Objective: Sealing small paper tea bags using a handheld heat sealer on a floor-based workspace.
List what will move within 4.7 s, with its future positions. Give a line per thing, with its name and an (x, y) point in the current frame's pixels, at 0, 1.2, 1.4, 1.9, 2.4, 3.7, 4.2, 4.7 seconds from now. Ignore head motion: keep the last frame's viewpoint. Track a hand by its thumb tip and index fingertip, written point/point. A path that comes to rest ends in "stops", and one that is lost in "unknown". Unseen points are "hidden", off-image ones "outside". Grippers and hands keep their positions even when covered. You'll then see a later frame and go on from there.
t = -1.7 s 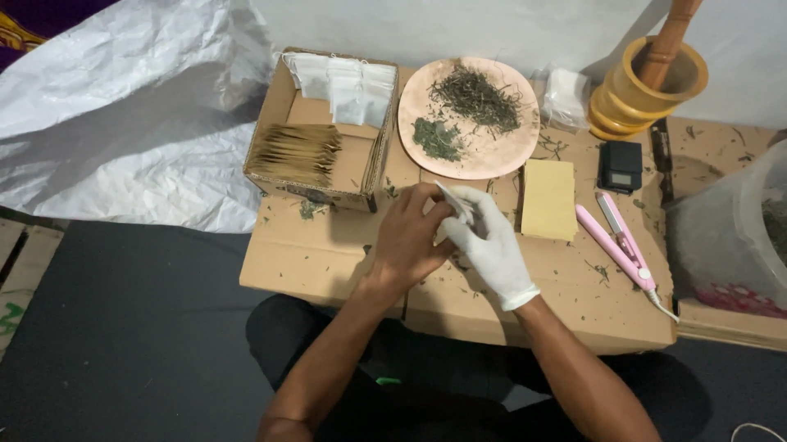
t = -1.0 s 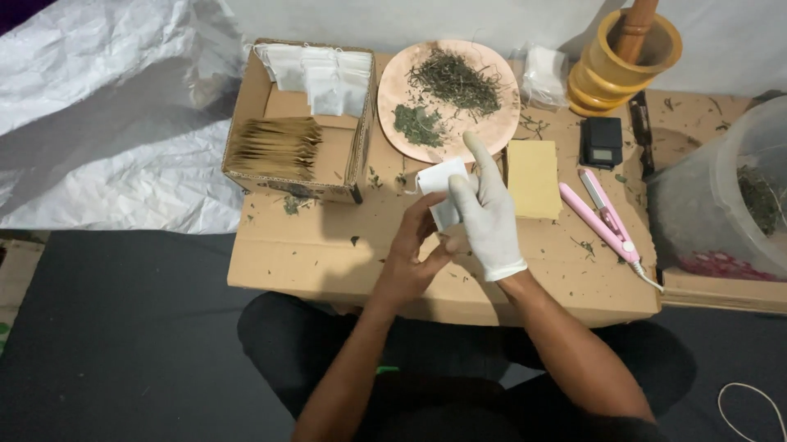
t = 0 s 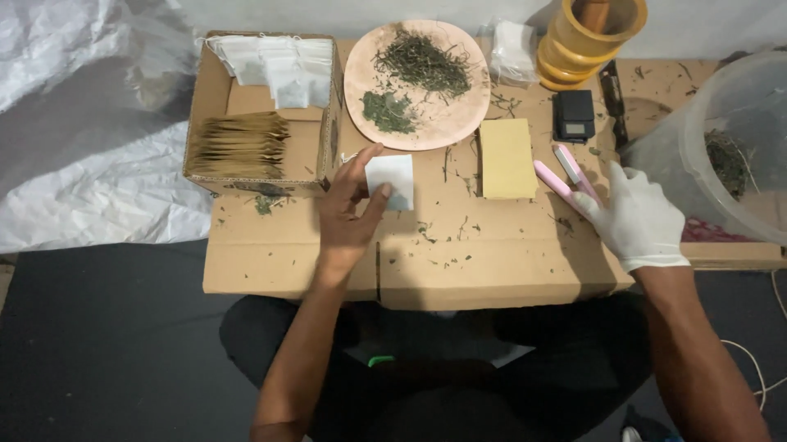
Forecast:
white paper tea bag: (391, 182) (442, 200) (444, 202) (449, 210) (448, 210) (434, 202) stops
pink handheld heat sealer: (578, 190) (495, 202) (478, 200) (472, 196) (468, 196) (463, 200) (461, 193) (461, 189)
left hand: (391, 191)/(378, 150) (440, 209)/(442, 163) (440, 208)/(446, 164) (445, 211)/(448, 166) (441, 210)/(442, 165) (441, 208)/(452, 197) (432, 201)/(442, 202) (431, 204)/(441, 205)
right hand: (574, 196)/(611, 165) (503, 224)/(500, 187) (478, 220)/(476, 184) (464, 213)/(462, 185) (462, 214)/(463, 195) (451, 219)/(450, 196) (452, 209)/(449, 185) (453, 205)/(449, 180)

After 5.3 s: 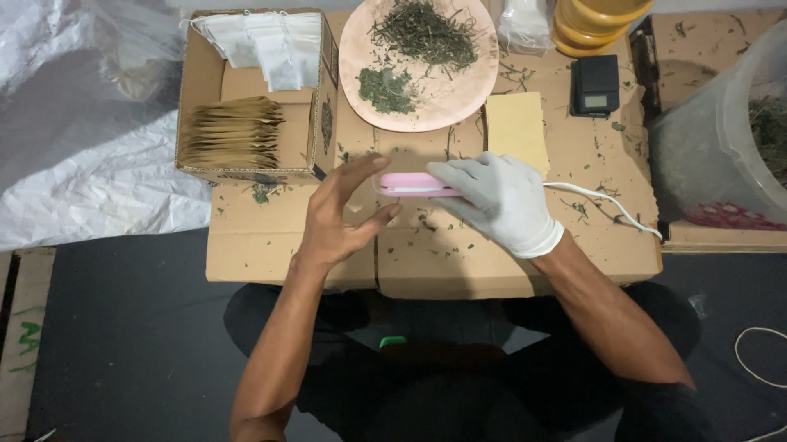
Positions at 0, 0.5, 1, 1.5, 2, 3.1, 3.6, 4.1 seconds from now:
white paper tea bag: (408, 193) (413, 203) (414, 202) (415, 208) (415, 205) (421, 192) (420, 183) (421, 182)
pink handheld heat sealer: (432, 185) (440, 192) (441, 190) (442, 193) (445, 191) (447, 175) (449, 165) (450, 165)
left hand: (399, 206)/(384, 163) (396, 191)/(401, 176) (402, 207)/(410, 167) (383, 182)/(398, 171) (392, 182)/(411, 157) (419, 187)/(421, 183) (428, 190)/(424, 177) (428, 181)/(421, 174)
right hand: (441, 199)/(433, 169) (434, 207)/(432, 183) (439, 208)/(437, 180) (441, 206)/(435, 185) (443, 204)/(435, 189) (445, 193)/(440, 173) (450, 181)/(444, 168) (452, 181)/(446, 173)

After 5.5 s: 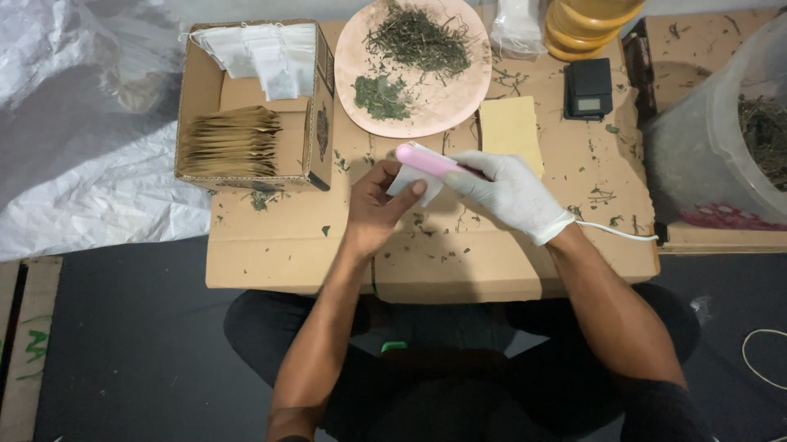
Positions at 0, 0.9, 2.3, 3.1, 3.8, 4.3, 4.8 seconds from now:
white paper tea bag: (416, 185) (420, 183) (418, 179) (422, 180) (427, 179) stops
pink handheld heat sealer: (444, 167) (447, 164) (447, 167) (448, 163) (451, 160) (454, 158) (457, 156)
left hand: (427, 185)/(421, 175) (423, 174)/(421, 164) (434, 181)/(430, 158) (431, 177)/(430, 157) (430, 176)/(432, 166) (421, 171)/(429, 169) (433, 182)/(434, 165)
right hand: (445, 185)/(440, 168) (448, 180)/(445, 158) (444, 186)/(444, 160) (451, 180)/(449, 159) (456, 179)/(453, 156) (458, 175)/(454, 152) (461, 172)/(458, 148)

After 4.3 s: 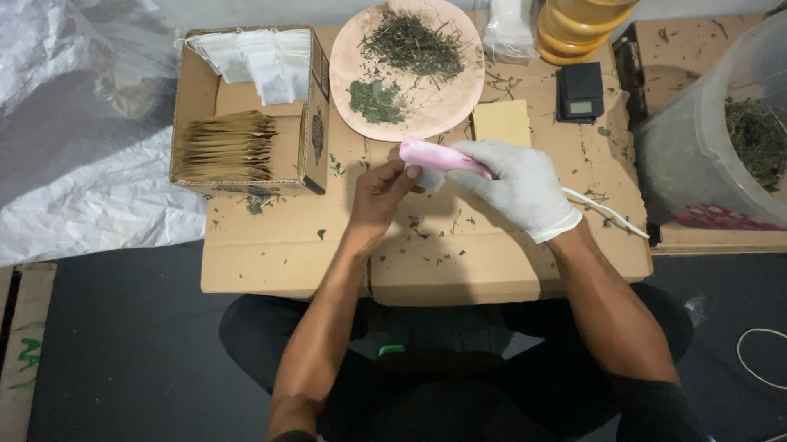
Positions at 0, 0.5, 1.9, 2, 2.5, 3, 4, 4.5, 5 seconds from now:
white paper tea bag: (428, 177) (426, 175) (426, 184) (426, 185) (426, 185) (427, 184) (426, 187) (427, 187) (415, 167)
pink handheld heat sealer: (450, 160) (453, 158) (449, 164) (449, 163) (449, 162) (450, 163) (447, 166) (450, 168) (540, 138)
left hand: (417, 173)/(425, 171) (430, 184)/(431, 167) (437, 183)/(442, 180) (438, 182)/(441, 180) (435, 181)/(442, 175) (436, 186)/(441, 171) (424, 176)/(430, 184) (418, 176)/(425, 177) (405, 170)/(411, 168)
right hand: (455, 177)/(450, 154) (457, 173)/(454, 150) (454, 180)/(450, 157) (453, 180)/(450, 158) (453, 181)/(450, 159) (453, 181)/(452, 160) (452, 181)/(449, 163) (452, 186)/(449, 157) (535, 161)/(545, 128)

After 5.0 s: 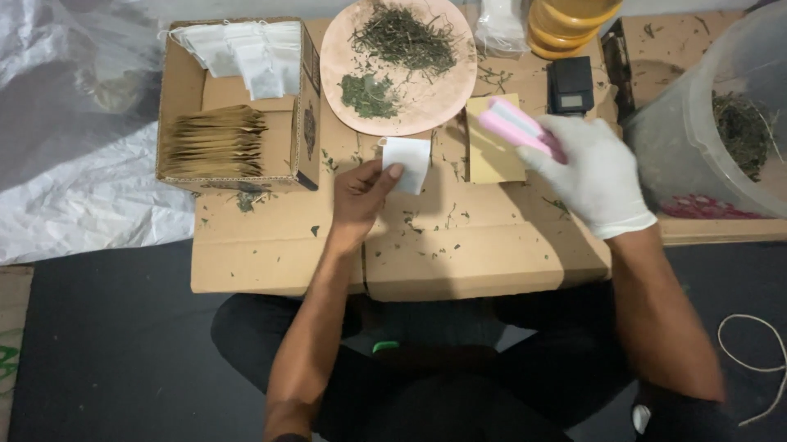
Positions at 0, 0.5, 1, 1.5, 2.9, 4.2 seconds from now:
white paper tea bag: (406, 165) (400, 162) (400, 162) (390, 160) (425, 174) (423, 196)
pink handheld heat sealer: (529, 135) (579, 144) (562, 159) (559, 154) hidden (565, 172)
brown paper envelope: (494, 145) (494, 145) (494, 145) (494, 145) (444, 143) (398, 195)
left hand: (396, 168)/(401, 165) (393, 172)/(396, 159) (392, 171)/(396, 161) (383, 170)/(385, 157) (417, 186)/(420, 175) (413, 204)/(421, 190)
right hand: (524, 158)/(533, 125) (569, 160)/(589, 131) (551, 176)/(575, 169) (539, 155)/(562, 134) (478, 148)/(478, 145) (433, 191)/(406, 151)

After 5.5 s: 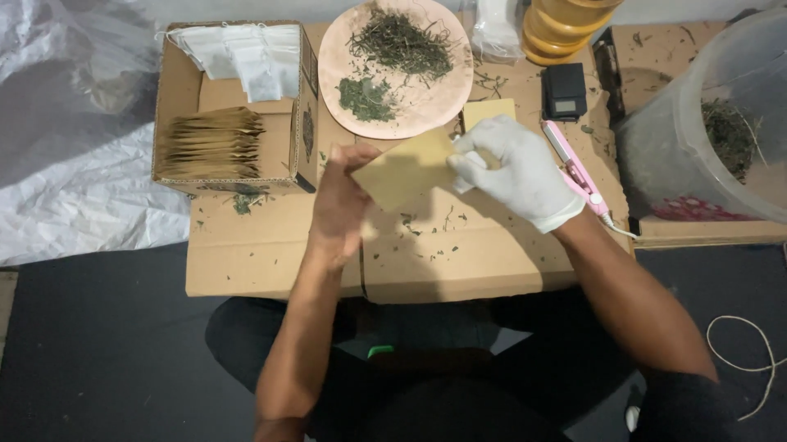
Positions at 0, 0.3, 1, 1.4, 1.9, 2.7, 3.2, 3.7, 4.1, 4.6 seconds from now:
white paper tea bag: (466, 176) (464, 191) (460, 208) hidden hidden hidden hidden hidden hidden (488, 164)
brown paper envelope: (406, 168) (415, 169) (431, 180) (436, 174) (425, 193) (425, 203) (429, 196) (437, 198) (433, 197) (425, 190)
left hand: (332, 150)/(374, 157) (411, 169)/(411, 160) (428, 167)/(425, 176) (444, 178)/(431, 175) (450, 214)/(443, 173) (440, 238)/(450, 164) (435, 226)/(447, 151) (461, 230)/(459, 158) (451, 226)/(452, 160) (443, 218)/(426, 156)
right hand: (453, 166)/(456, 162) (453, 172)/(458, 173) (439, 184)/(443, 194) (437, 195)/(453, 185) (441, 200)/(435, 194) (439, 211)/(447, 213) (441, 208)/(451, 190) (457, 186)/(453, 175) (455, 189)/(446, 173) (492, 157)/(494, 133)

